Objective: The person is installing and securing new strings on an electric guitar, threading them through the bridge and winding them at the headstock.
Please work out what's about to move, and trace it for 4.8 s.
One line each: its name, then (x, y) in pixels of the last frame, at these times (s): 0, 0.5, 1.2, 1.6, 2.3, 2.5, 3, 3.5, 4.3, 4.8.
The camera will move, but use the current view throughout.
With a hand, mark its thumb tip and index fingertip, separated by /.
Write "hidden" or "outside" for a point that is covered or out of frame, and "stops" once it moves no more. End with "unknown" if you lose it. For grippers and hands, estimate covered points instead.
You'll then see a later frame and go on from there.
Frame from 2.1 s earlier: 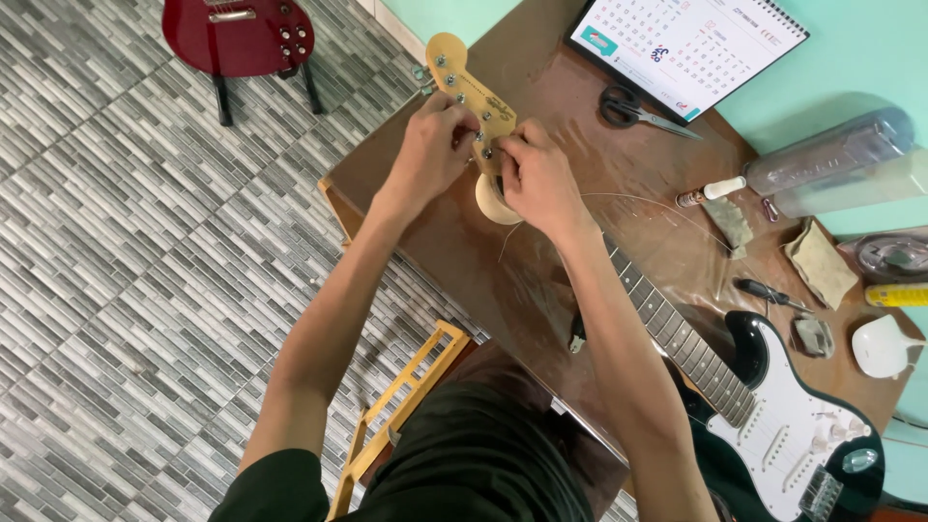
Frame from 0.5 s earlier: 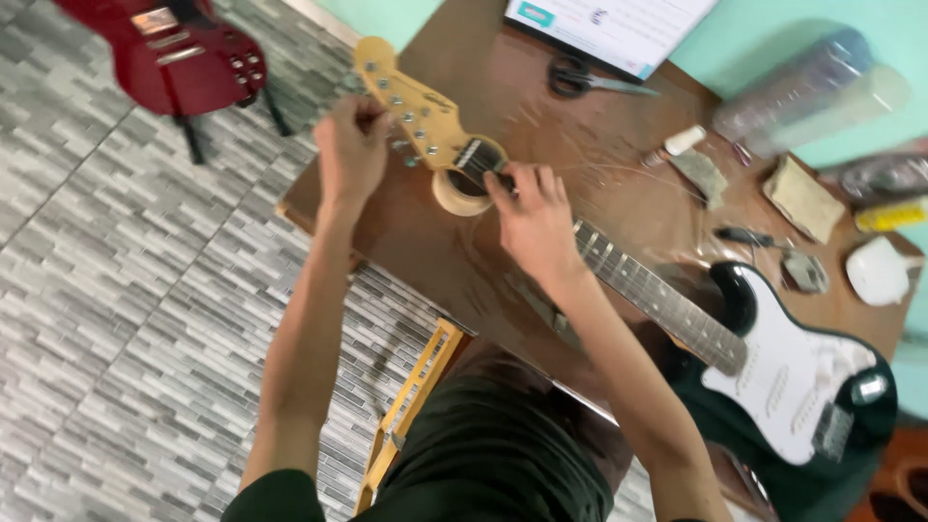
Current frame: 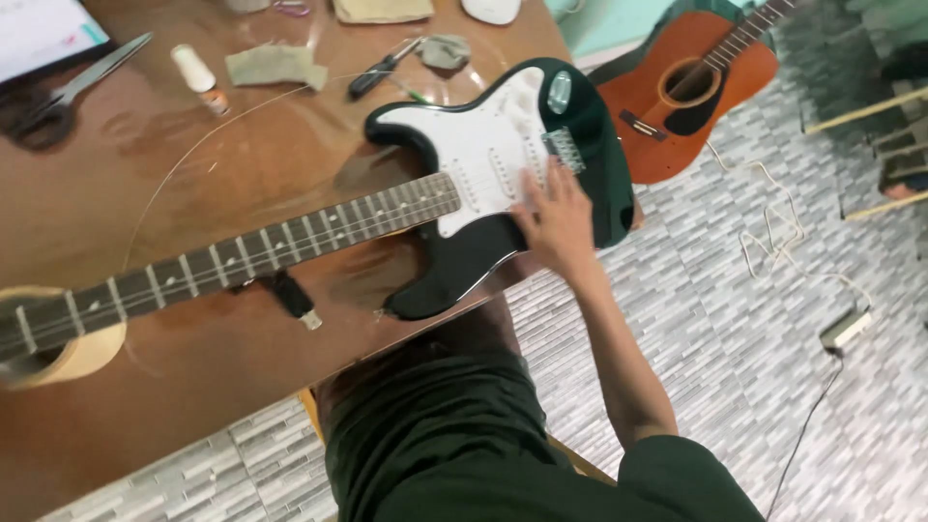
black string winder: (293, 297) (293, 297) (293, 297) (293, 297) (271, 301) (22, 464) outside outside outside outside
right hand: (513, 208)/(521, 174) (545, 195)/(553, 163) (79, 386)/(6, 348) (110, 359)/(2, 352) (115, 341)/(1, 360) (127, 338)/(4, 353) (126, 342)/outside stops

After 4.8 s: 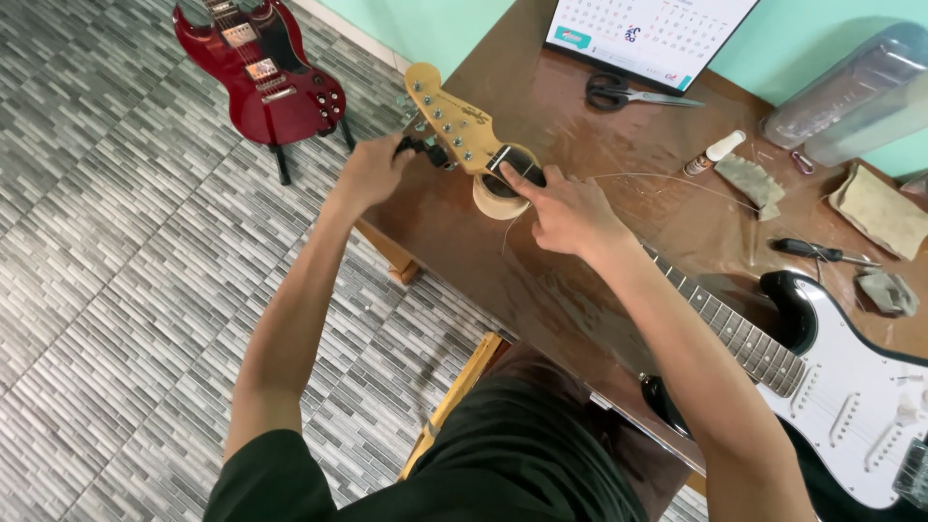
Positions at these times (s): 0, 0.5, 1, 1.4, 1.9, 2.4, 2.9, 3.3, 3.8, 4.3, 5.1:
black string winder: (419, 146) (431, 168) (422, 154) (420, 146) (407, 152) (398, 155) (420, 166) (421, 177) (538, 310) (555, 330) (535, 302)
left hand: (413, 165)/(409, 158) (423, 183)/(422, 177) (420, 166)/(421, 174) (421, 160)/(414, 177) (416, 173)/(416, 164) (393, 163)/(382, 181) (419, 179)/(400, 183) (427, 192)/(415, 192) (515, 297)/(507, 280) (467, 154)/(466, 157) (541, 341)/(532, 283)
right hand: (537, 228)/(502, 172) (538, 225)/(502, 172) (538, 226)/(502, 172) (538, 226)/(502, 169) (600, 298)/(620, 249) (849, 466)/(907, 465) (821, 453)/(875, 454) (664, 362)/(680, 348) (550, 294)/(539, 290) (567, 310)/(556, 308) (540, 290)/(539, 291)

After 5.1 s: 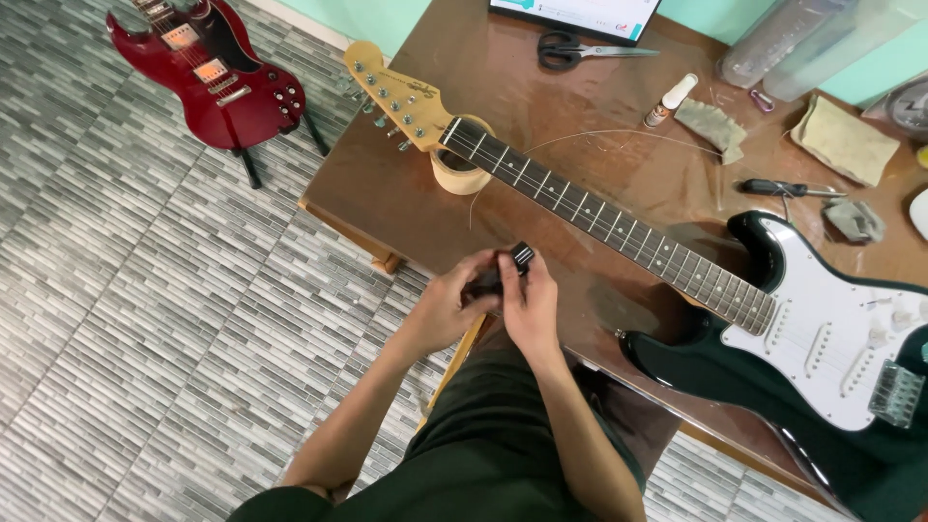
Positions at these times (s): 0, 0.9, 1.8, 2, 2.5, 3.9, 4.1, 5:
black string winder: (500, 271) (379, 151) (357, 185) (426, 208) (530, 266) (561, 238) stops
thin metal guitar string: (583, 133) (583, 133) (583, 133) (583, 133) (583, 133) (585, 133) (584, 137) outside
left hand: (509, 309)/(496, 252) (377, 169)/(372, 160) (367, 190)/(364, 210) (431, 216)/(437, 231) (537, 280)/(524, 265) (475, 221)/(461, 214) (474, 223)/(464, 211) (502, 158)/(499, 167)
right hand: (504, 258)/(504, 260) (656, 236)/(674, 218) (618, 288)/(659, 250) (611, 288)/(656, 255) (656, 306)/(702, 289) (671, 154)/(675, 152) (688, 148)/(689, 147) outside

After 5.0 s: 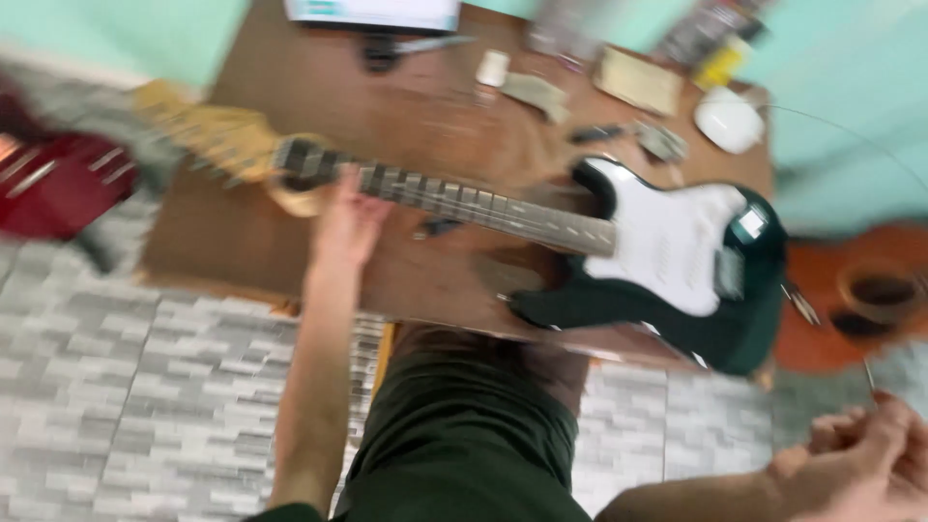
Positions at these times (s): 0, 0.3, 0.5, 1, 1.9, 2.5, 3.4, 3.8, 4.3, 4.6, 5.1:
thin metal guitar string: (863, 138) outside outside (481, 406) (565, 336) (538, 342) (743, 300) (755, 318) (742, 315) (747, 296) (738, 300)
left hand: (356, 168)/(356, 177) (352, 172)/(349, 166) (350, 171)/(353, 176) (317, 261)/(341, 290) (583, 357)/(597, 364) (581, 353)/(585, 345) (690, 308)/(686, 305) (755, 320)/(773, 304) (768, 318)/(765, 323) (754, 290)/(749, 283) (731, 275)/(728, 272)
right hand: (894, 399)/(870, 410) outside/(901, 467) (909, 485)/(891, 463) (542, 422)/(535, 408) (571, 354)/(583, 343) (576, 357)/(575, 353) (771, 309)/(771, 305) (798, 325)/(790, 322) (795, 330)/(785, 312) (778, 305)/(777, 302) (765, 307)/(763, 301)

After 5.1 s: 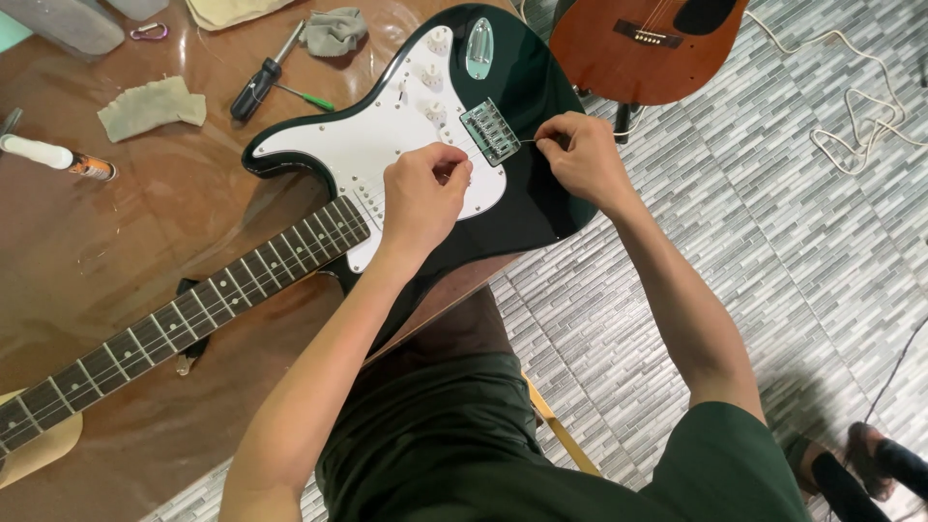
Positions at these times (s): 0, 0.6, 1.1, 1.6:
left hand: (463, 163)/(463, 158) (470, 164)/(478, 150) (490, 158)/(495, 148) (493, 150)/(497, 145)

